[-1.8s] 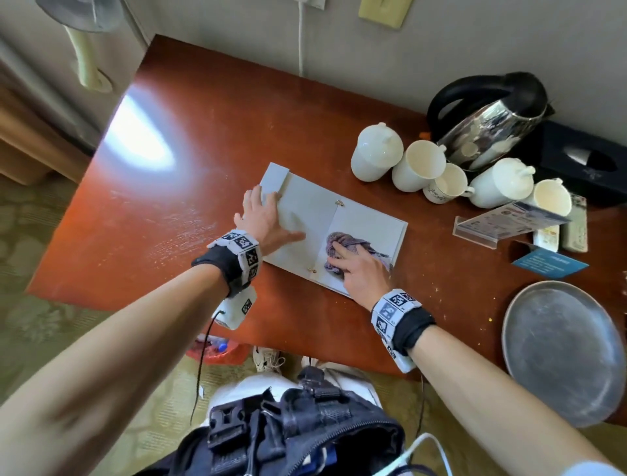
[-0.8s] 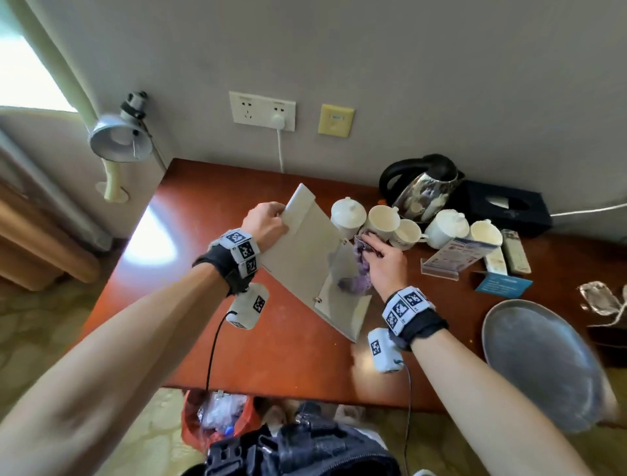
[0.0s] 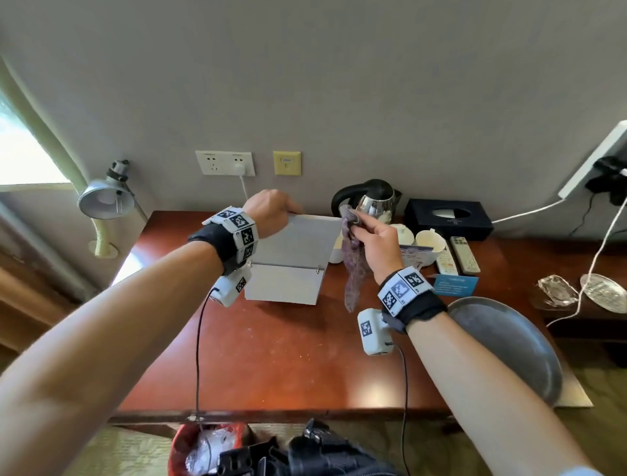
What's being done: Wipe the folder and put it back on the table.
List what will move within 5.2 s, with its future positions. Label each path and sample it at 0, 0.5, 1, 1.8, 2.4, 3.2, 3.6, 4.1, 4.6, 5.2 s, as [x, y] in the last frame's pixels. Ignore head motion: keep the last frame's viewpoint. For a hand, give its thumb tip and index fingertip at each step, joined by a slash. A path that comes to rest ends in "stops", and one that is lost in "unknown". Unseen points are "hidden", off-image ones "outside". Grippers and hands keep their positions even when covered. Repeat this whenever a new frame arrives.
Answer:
white folder: [292, 257] [287, 259] [293, 264] [263, 287] [244, 301] [241, 305] [241, 305] [242, 310] [236, 311] [244, 319]
purple cleaning cloth: [353, 257] [338, 258] [339, 275] [288, 268] [266, 275] [281, 289] [249, 285] [269, 297] [294, 299] [259, 293]
left hand: [280, 217]/[300, 212] [269, 214]/[266, 213] [290, 211]/[271, 205] [235, 263]/[252, 244] [205, 290]/[218, 269] [197, 297]/[207, 278] [196, 297]/[205, 277] [195, 302]/[203, 284] [193, 304]/[201, 285] [191, 318]/[199, 299]
right hand: [355, 234]/[350, 214] [337, 230]/[330, 216] [326, 241]/[316, 229] [279, 247]/[277, 236] [247, 283]/[258, 269] [270, 293]/[272, 283] [231, 289]/[227, 275] [238, 298]/[235, 286] [284, 299]/[285, 290] [248, 296]/[244, 283]

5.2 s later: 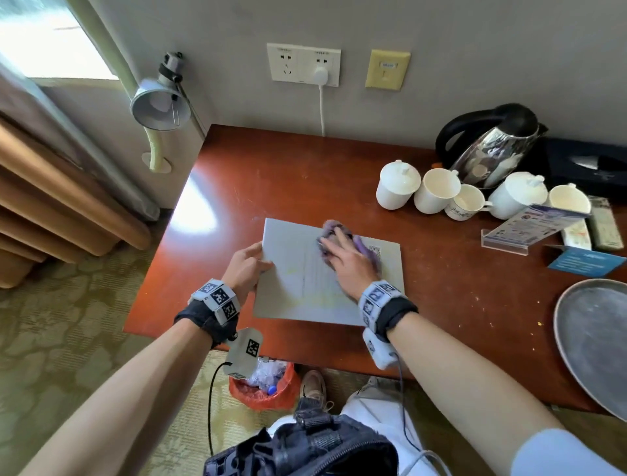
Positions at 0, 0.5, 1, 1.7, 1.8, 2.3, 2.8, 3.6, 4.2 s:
purple cleaning cloth: [347, 246] [348, 255] [372, 255] [327, 268] [325, 271] [313, 276] [371, 279] [319, 288] [335, 289]
left hand: [270, 266]/[277, 244] [271, 256]/[278, 233] [276, 249]/[284, 225] [270, 252]/[284, 231] [267, 254]/[279, 234] [259, 266]/[270, 247] [258, 265]/[271, 250] [267, 261]/[277, 242] [275, 254]/[276, 237]
right hand: [335, 248]/[328, 230] [330, 261]/[320, 242] [339, 254]/[337, 237] [289, 277]/[282, 259] [292, 283]/[283, 268] [283, 292]/[269, 276] [337, 274]/[336, 262] [288, 300]/[278, 283] [302, 299]/[295, 279]

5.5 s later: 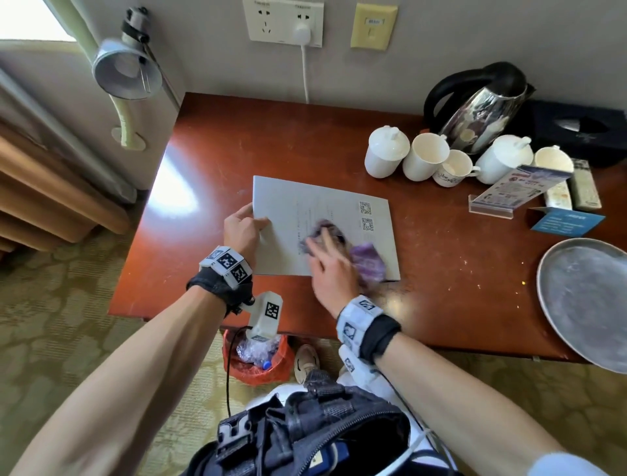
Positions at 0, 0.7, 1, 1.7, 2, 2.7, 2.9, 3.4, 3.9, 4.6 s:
white folder: [323, 231] [323, 235] [321, 236] [319, 233] [324, 228] [315, 212] [308, 191] [300, 124] [329, 105] [318, 102]
purple cleaning cloth: [345, 253] [316, 259] [357, 242] [367, 237] [350, 218] [362, 242] [369, 223] [402, 176] [418, 155] [421, 151]
left hand: [264, 223]/[267, 202] [261, 228]/[264, 207] [263, 231]/[265, 208] [264, 224]/[266, 201] [266, 218]/[267, 194] [264, 188]/[268, 170] [274, 145]/[275, 133] [291, 49]/[317, 39] [339, 8]/[364, 11] [323, 12]/[344, 13]
right hand: [308, 257]/[302, 240] [292, 283]/[274, 266] [348, 222]/[344, 208] [357, 221]/[358, 205] [332, 222]/[330, 204] [366, 214]/[360, 199] [378, 185]/[372, 174] [417, 129]/[411, 114] [436, 106]/[428, 93] [433, 108]/[426, 99]

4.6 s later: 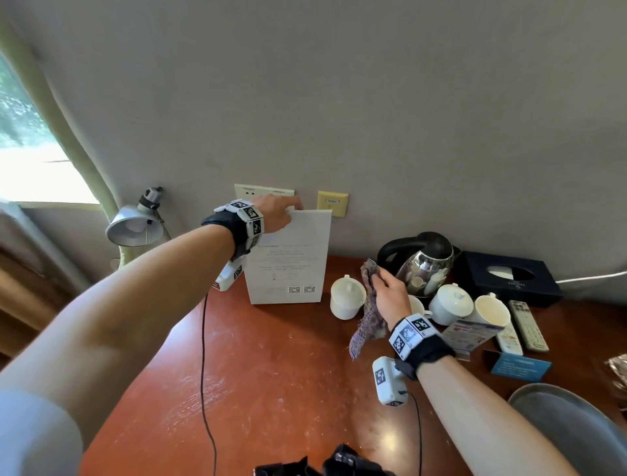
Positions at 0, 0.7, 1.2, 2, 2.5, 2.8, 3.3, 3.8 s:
white folder: [288, 257] [289, 261] [289, 264] [274, 259] stops
purple cleaning cloth: [369, 309] [359, 314] [358, 320] [410, 348] [526, 403] [609, 459] outside [585, 473]
left hand: [284, 214]/[301, 213] [282, 222]/[299, 218] [279, 235]/[288, 219] [341, 278]/[346, 247] [466, 354]/[460, 320] [554, 417]/[536, 383] [565, 446]/[541, 414] [537, 445]/[510, 417]
right hand: [374, 276]/[369, 266] [365, 280]/[361, 269] [365, 284]/[359, 273] [419, 305]/[418, 300] [556, 365]/[549, 354] outside outside [594, 447]/[587, 433]

